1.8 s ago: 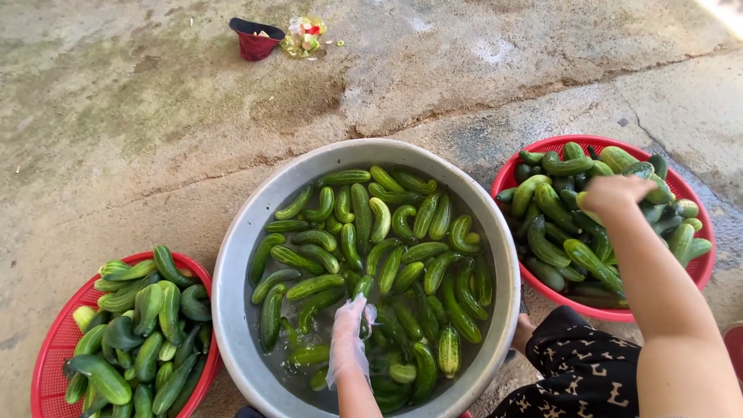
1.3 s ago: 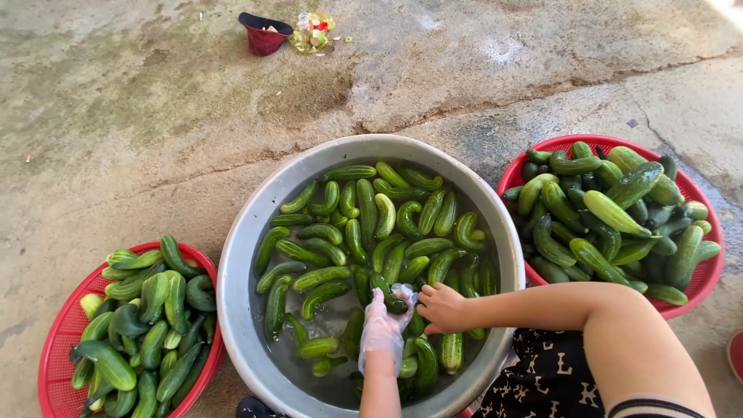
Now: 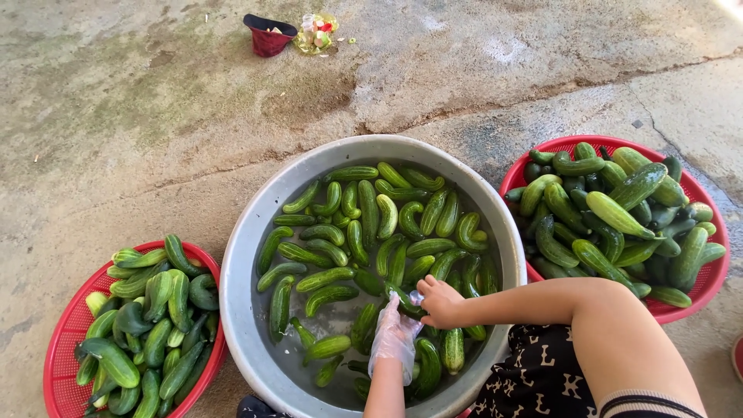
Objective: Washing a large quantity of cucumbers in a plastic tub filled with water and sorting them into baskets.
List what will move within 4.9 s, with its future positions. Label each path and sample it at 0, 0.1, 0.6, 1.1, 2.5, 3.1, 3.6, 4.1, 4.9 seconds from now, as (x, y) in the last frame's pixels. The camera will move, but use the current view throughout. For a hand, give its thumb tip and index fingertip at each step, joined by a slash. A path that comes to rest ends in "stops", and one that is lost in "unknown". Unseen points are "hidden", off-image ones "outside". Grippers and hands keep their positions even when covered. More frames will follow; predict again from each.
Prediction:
slender dark green cucumber: (405, 302) (406, 310) (401, 322) (393, 324) (399, 313) (388, 313) (398, 315) (383, 336) (372, 330)
left hand: (393, 295)/(401, 296) (390, 295)/(400, 298) (366, 307)/(387, 309) (347, 314)/(363, 313) (372, 290)/(379, 295) (352, 296)/(363, 298) (359, 287)/(375, 289) (386, 352)/(356, 320) (341, 312)/(354, 314)
right hand: (424, 321)/(429, 306) (426, 330)/(425, 311) (421, 339)/(423, 319) (429, 340)/(423, 321) (412, 327)/(419, 312) (413, 326)/(418, 308) (421, 327)/(433, 314) (405, 338)/(425, 333) (390, 338)/(406, 331)

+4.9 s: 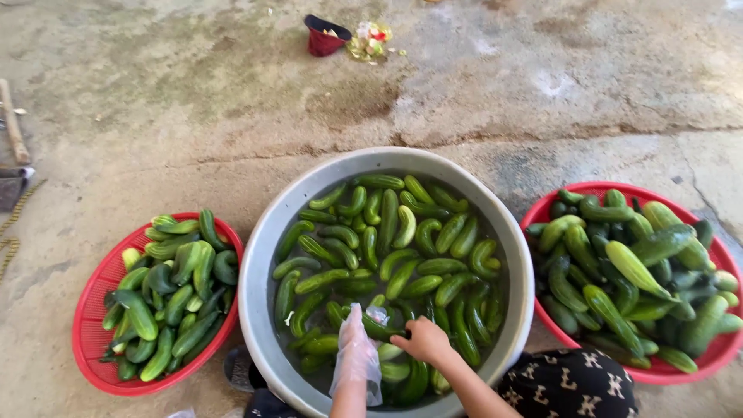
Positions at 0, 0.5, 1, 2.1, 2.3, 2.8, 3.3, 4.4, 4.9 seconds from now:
slender dark green cucumber: (377, 329) (381, 330) (382, 327) (399, 345) (402, 345) (380, 333) (385, 333) (391, 344) (387, 341)
left hand: (351, 306)/(363, 310) (355, 312)/(367, 317) (358, 309)/(367, 315) (389, 308)/(381, 320) (384, 315)/(378, 324) (356, 297)/(362, 304) (355, 305)/(374, 301) (378, 317)/(380, 331) (357, 313)/(371, 321)
right hand: (393, 340)/(410, 337) (394, 340)/(411, 332) (395, 339)/(414, 333) (398, 358)/(418, 362) (398, 355)/(420, 365) (400, 335)/(399, 354) (396, 346)/(417, 356) (393, 358)/(409, 364) (398, 354)/(413, 346)

